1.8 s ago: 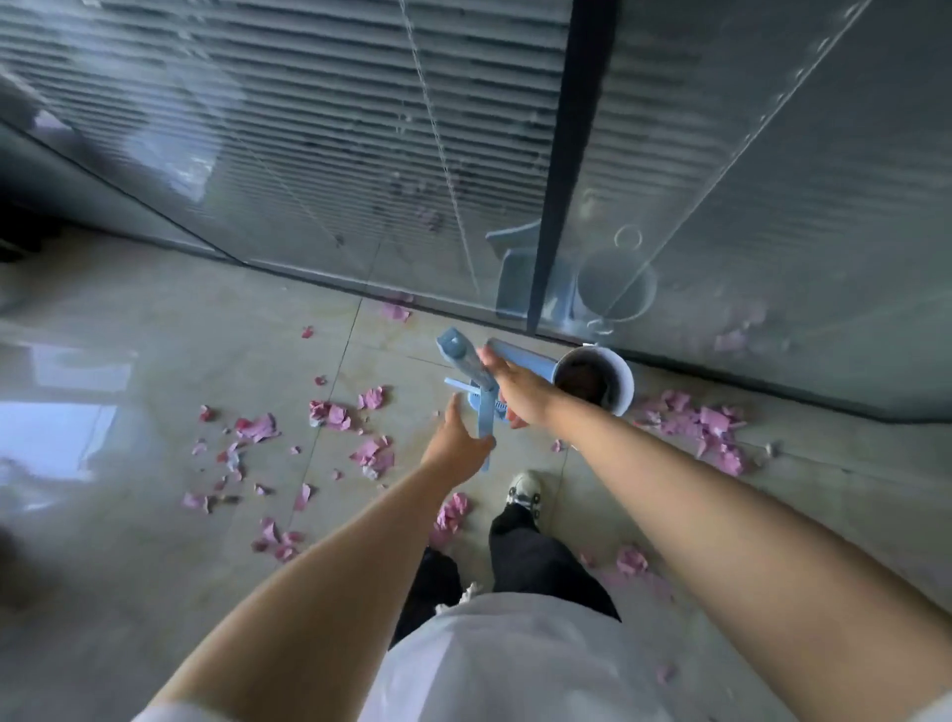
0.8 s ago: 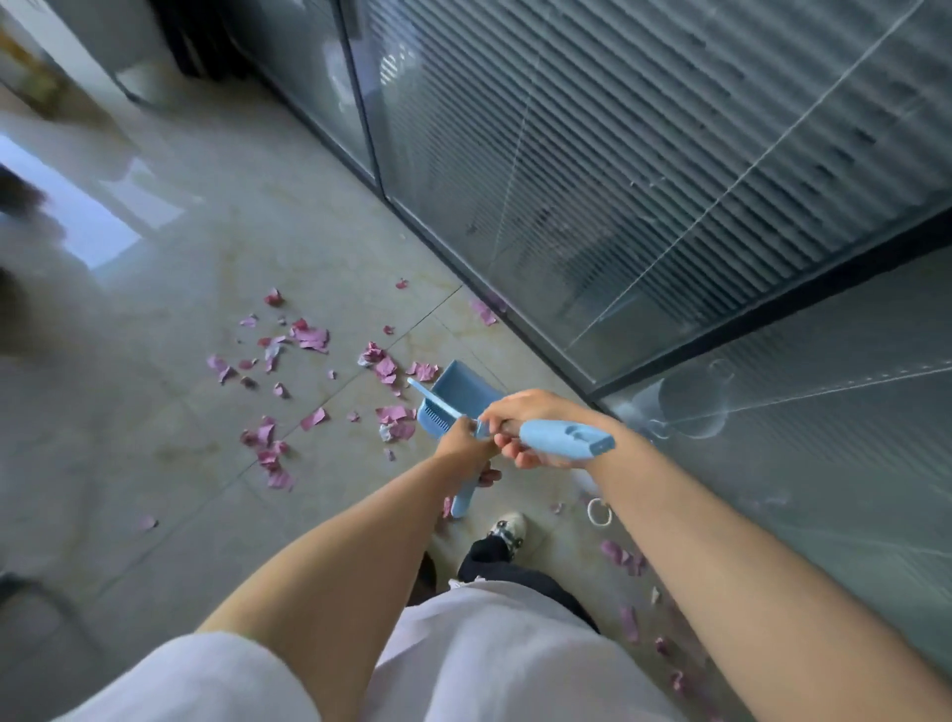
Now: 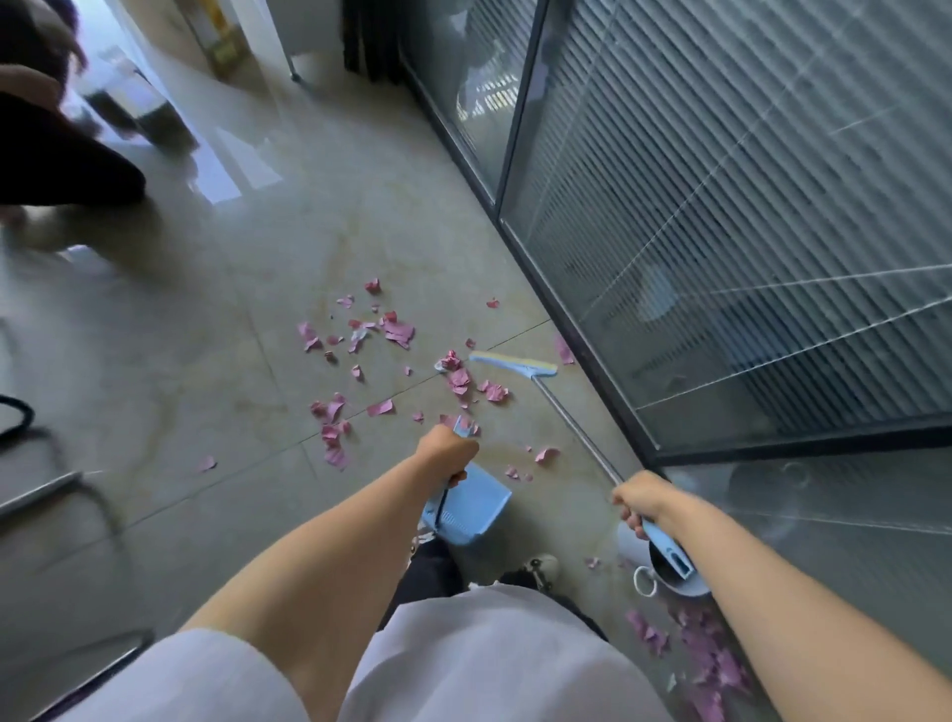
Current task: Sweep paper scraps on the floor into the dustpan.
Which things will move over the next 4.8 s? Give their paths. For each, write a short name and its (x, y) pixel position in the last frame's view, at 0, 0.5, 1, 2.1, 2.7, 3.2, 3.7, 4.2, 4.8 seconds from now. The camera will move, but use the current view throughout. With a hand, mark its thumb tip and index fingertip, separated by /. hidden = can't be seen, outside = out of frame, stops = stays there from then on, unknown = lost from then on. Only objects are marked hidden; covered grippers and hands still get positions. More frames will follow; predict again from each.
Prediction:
blue broom with metal handle: (568, 420) (591, 442) (600, 381) (478, 395) (455, 379) (500, 284) (473, 222) (354, 250) (226, 393)
blue long-handled dustpan: (466, 502) (435, 425) (439, 396) (367, 437) (332, 441) (339, 405) (330, 366) (261, 396) (173, 507)
bunch of pink paper scraps: (384, 329) (384, 329) (384, 329) (384, 329) (384, 329) (384, 329) (384, 329) (384, 329) (308, 426)
left hand: (464, 449)/(460, 452) (432, 427)/(435, 418) (411, 412)/(411, 399) (345, 464)/(340, 450) (304, 463)/(302, 451) (302, 431)/(303, 429) (294, 410)/(293, 410) (231, 450)/(234, 447) (164, 545)/(167, 536)
right hand: (622, 506)/(618, 507) (619, 528)/(619, 528) (623, 430)/(619, 427) (518, 431)/(510, 440) (504, 418)/(502, 424) (523, 298)/(517, 298) (479, 239)/(467, 239) (367, 271)/(354, 270) (276, 372)/(280, 373)

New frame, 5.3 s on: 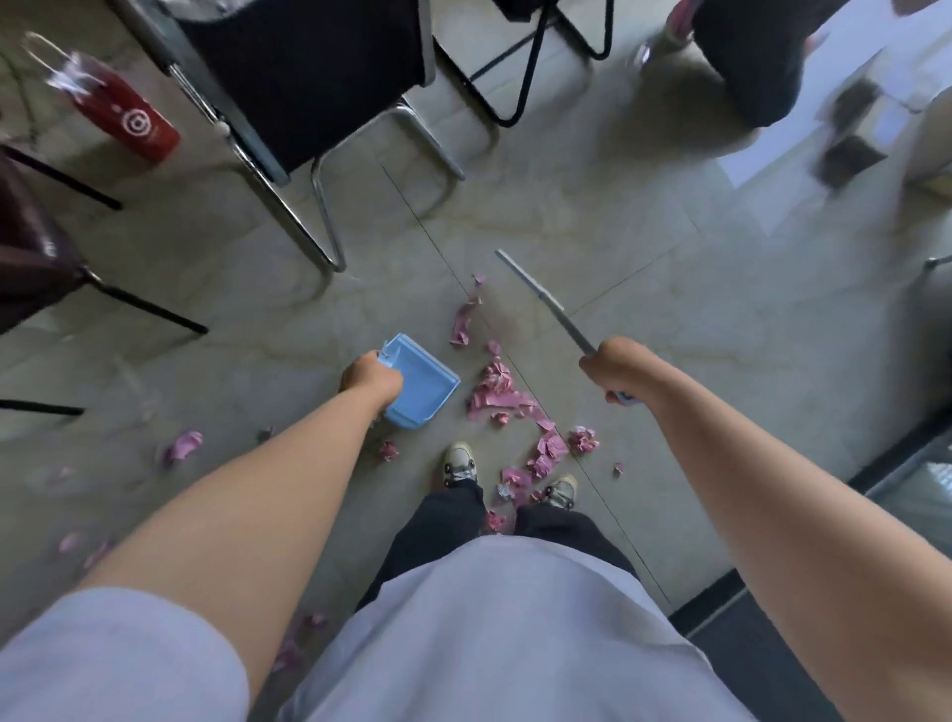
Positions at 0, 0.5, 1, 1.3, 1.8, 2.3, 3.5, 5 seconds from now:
blue broom with metal handle: (570, 327) (536, 329) (604, 367) (576, 301) (533, 287) (541, 398) (583, 482) (446, 517)
blue long-handled dustpan: (416, 381) (425, 408) (479, 450) (467, 446) (442, 449) (432, 458) (450, 531) (367, 622)
bunch of pink paper scraps: (500, 393) (500, 393) (500, 393) (500, 393) (500, 393) (500, 393) (490, 405) (379, 506)
left hand: (388, 380)/(394, 371) (373, 442)/(379, 438) (433, 488)/(430, 478) (428, 500)/(416, 486) (416, 519)/(413, 511) (401, 501)/(389, 491) (430, 552)/(416, 536) (333, 675)/(320, 667)
right hand: (600, 361)/(600, 371) (578, 365)/(575, 360) (661, 364)/(657, 370) (634, 335)/(633, 342) (558, 311)/(548, 311) (597, 426)/(574, 411) (619, 547)/(610, 534) (470, 569)/(476, 553)

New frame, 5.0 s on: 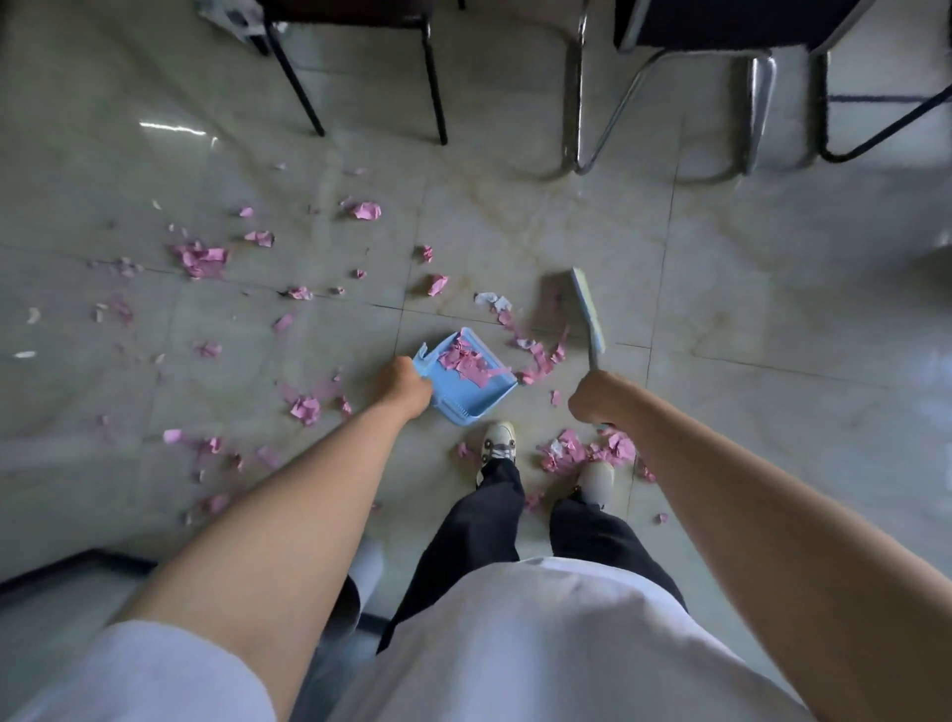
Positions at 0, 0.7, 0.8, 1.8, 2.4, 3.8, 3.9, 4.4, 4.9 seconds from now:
blue broom with metal handle: (595, 350) (467, 370) (472, 371) (469, 360) (562, 362) (446, 332) (437, 307) (425, 238) (405, 223)
blue long-handled dustpan: (464, 377) (417, 363) (415, 364) (410, 373) (412, 379) (374, 407) (365, 403) (345, 366) (353, 350)
bunch of pink paper scraps: (467, 362) (433, 354) (430, 358) (429, 371) (423, 370) (397, 392) (389, 390) (363, 369) (369, 369)
left hand: (418, 385)/(407, 377) (381, 367)/(373, 364) (381, 362)/(372, 360) (376, 367)/(366, 369) (375, 382)/(368, 378) (323, 423)/(320, 420) (310, 423)/(311, 424) (307, 399)/(296, 396) (313, 379)/(309, 385)
right hand: (584, 402)/(587, 403) (516, 429)/(508, 406) (524, 416)/(519, 400) (535, 380)/(530, 378) (582, 423)/(584, 419) (481, 387)/(492, 386) (475, 369)/(489, 368) (462, 277)/(472, 273) (458, 257)/(453, 251)

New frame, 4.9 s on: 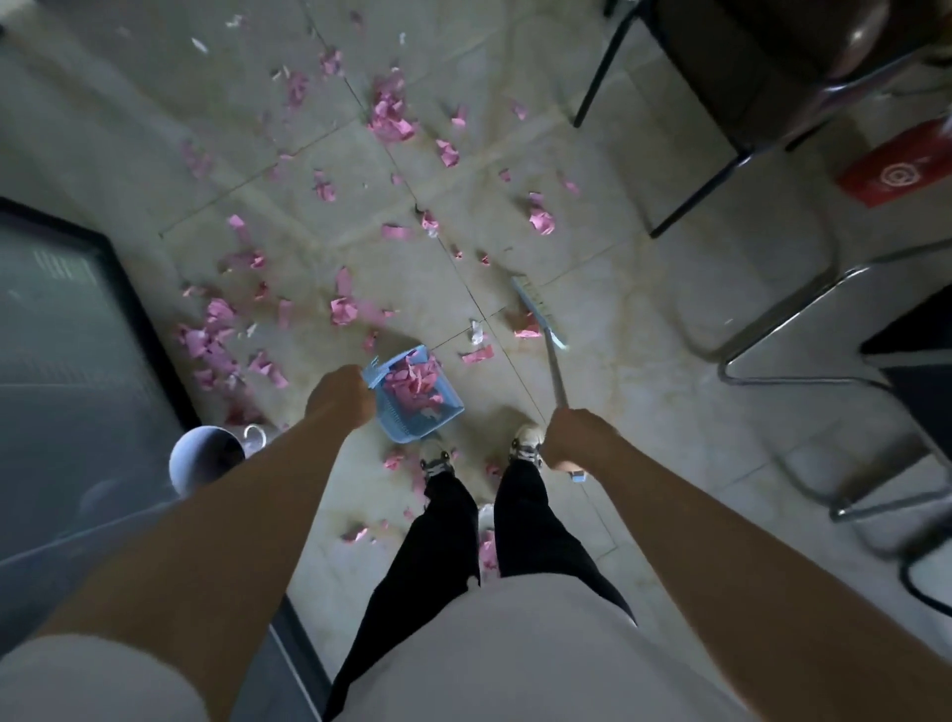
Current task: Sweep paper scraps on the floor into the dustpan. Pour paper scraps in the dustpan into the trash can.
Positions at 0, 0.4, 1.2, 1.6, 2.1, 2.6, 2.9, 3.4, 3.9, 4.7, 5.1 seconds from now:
blue broom with metal handle: (555, 369) (465, 415) (416, 348) (359, 333) (337, 343) (299, 435) (254, 411) (203, 336) (214, 296) (225, 278) (197, 311)
blue long-handled dustpan: (414, 395) (416, 397) (352, 399) (273, 392) (131, 463) outside outside outside outside outside (56, 572)
bunch of pink paper scraps: (414, 383) (414, 387) (347, 394) (261, 388) (118, 455) outside outside outside outside (223, 462) (223, 462)
left hand: (362, 390)/(355, 383) (364, 399)/(359, 392) (294, 414)/(301, 417) (178, 438)/(193, 437) (26, 583)/(38, 552) outside outside outside (150, 356)/(154, 388) (263, 358)/(253, 378) (219, 358)/(224, 390)
right hand: (559, 451)/(563, 428) (493, 490)/(491, 483) (464, 405)/(466, 404) (415, 372)/(417, 368) (391, 389)/(400, 386) (352, 443)/(352, 442) (303, 418)/(312, 406) (264, 324)/(269, 318) (283, 265)/(290, 261) (294, 243)/(302, 245) (231, 274)/(237, 279)

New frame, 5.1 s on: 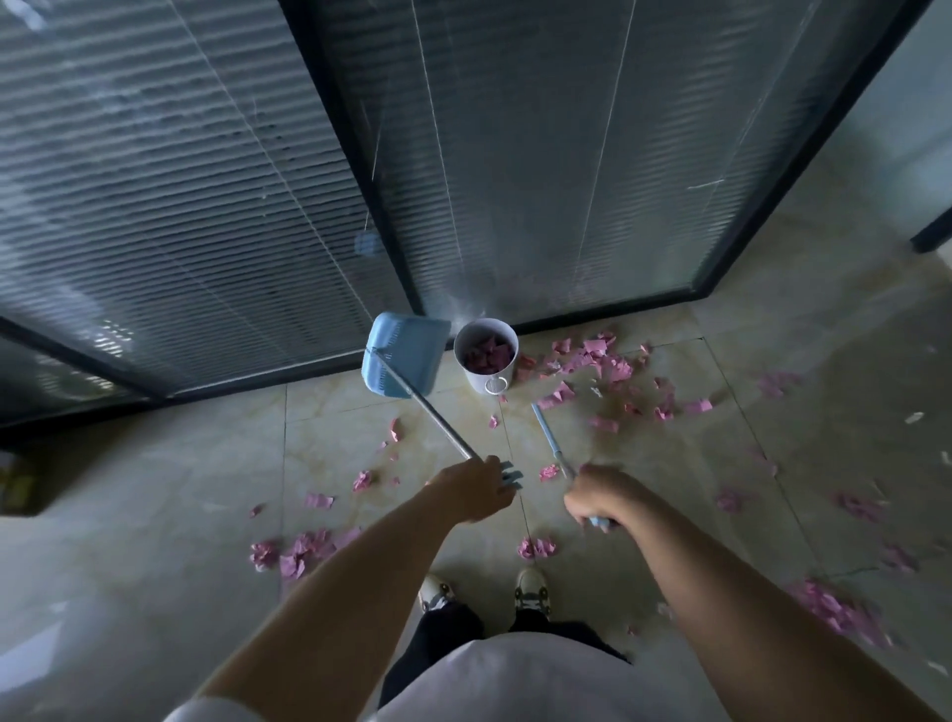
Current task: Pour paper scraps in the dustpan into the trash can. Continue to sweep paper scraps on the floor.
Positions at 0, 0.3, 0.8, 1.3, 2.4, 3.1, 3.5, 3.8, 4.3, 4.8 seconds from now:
blue broom with metal handle: (565, 467) (486, 479) (302, 527) (132, 640) (188, 577) (226, 578) (231, 519) (249, 464) (241, 474) (227, 507)
blue long-handled dustpan: (403, 354) (319, 446) (84, 619) outside outside (58, 596) (93, 540) (100, 515) (125, 496) (119, 511)
bunch of pink paper scraps: (303, 552) (303, 552) (303, 552) (303, 552) (262, 543) (213, 539) (304, 509) (347, 507) stops
left hand: (518, 482)/(499, 465) (439, 470)/(421, 474) (191, 571)/(186, 568) outside (5, 600)/(18, 608) (50, 562)/(52, 572) (62, 521)/(68, 523) (72, 499)/(77, 505) (74, 488)/(74, 492) (95, 487)/(107, 488)
right hand: (587, 513)/(588, 502) (522, 497)/(517, 491) (374, 560)/(375, 568) (196, 663)/(222, 662) (239, 592)/(258, 583) (289, 559)/(304, 560) (295, 497)/(301, 502) (307, 493)/(300, 501) (251, 528)/(241, 542) (225, 570)/(250, 568)

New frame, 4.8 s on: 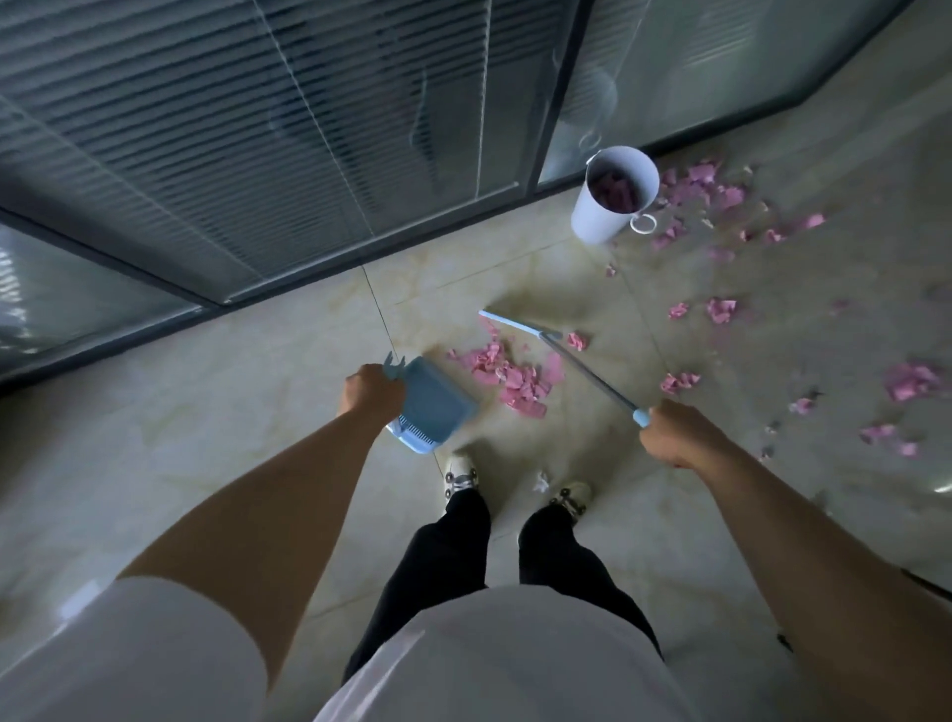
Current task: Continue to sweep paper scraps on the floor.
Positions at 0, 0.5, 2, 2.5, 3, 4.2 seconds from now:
blue broom with metal handle: (585, 371) (583, 389) (620, 396) (590, 369) (486, 340) (642, 493)
blue long-handled dustpan: (425, 405) (431, 400) (535, 381) (480, 387) (409, 403) (477, 352)
bunch of pink paper scraps: (510, 375) (508, 381) (511, 389) (465, 393) (407, 406) (440, 344)
left hand: (391, 384)/(389, 384) (400, 369)/(397, 372) (504, 371)/(493, 371) (426, 388)/(422, 395) (360, 408)/(363, 413) (445, 360)/(438, 366)
right hand: (651, 428)/(655, 424) (671, 451)/(669, 431) (670, 478)/(662, 476) (594, 440)/(592, 444) (520, 408)/(517, 415) (755, 546)/(765, 559)

